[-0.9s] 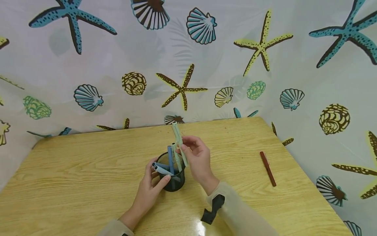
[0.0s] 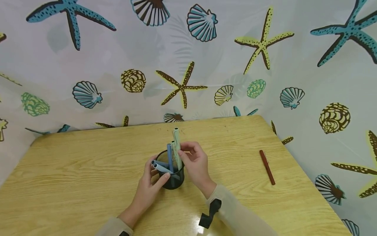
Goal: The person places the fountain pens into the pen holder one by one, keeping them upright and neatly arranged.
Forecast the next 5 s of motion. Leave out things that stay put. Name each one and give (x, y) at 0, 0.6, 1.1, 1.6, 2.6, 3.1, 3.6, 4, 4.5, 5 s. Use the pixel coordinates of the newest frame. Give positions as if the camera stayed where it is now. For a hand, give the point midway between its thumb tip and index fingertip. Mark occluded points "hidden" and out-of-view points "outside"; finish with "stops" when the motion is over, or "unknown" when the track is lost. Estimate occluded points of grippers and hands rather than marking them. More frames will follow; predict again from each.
light green fountain pen: (178, 149) (179, 155) (168, 165) stops
right hand: (171, 145) (172, 152) (177, 153) (182, 152) (191, 151) (200, 147) (209, 146) (216, 145) (224, 146) (234, 148)

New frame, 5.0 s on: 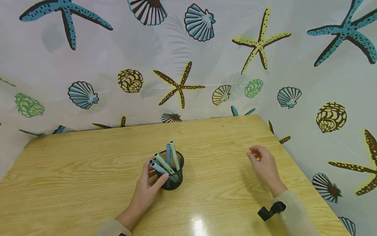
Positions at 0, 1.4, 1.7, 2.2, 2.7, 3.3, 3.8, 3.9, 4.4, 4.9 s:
dark red fountain pen: hidden (265, 165) (265, 165) (265, 164) (264, 162) (260, 157) (257, 155) (257, 154) (251, 153) (246, 152)
right hand: (232, 148) (245, 153) (245, 154) (245, 156) (246, 155) (242, 150) (238, 147) (238, 147) (234, 146) (229, 144)

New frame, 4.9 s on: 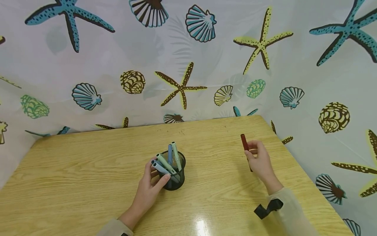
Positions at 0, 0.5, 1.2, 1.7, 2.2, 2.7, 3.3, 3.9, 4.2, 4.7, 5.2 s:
dark red fountain pen: (247, 153) (240, 153) (228, 152) (217, 151) (206, 150) (199, 147) (189, 145) (180, 145) (179, 151) (180, 156) (175, 162)
right hand: (231, 144) (225, 144) (213, 144) (204, 144) (194, 143) (188, 141) (180, 138) (172, 139) (171, 144) (171, 148) (174, 148)

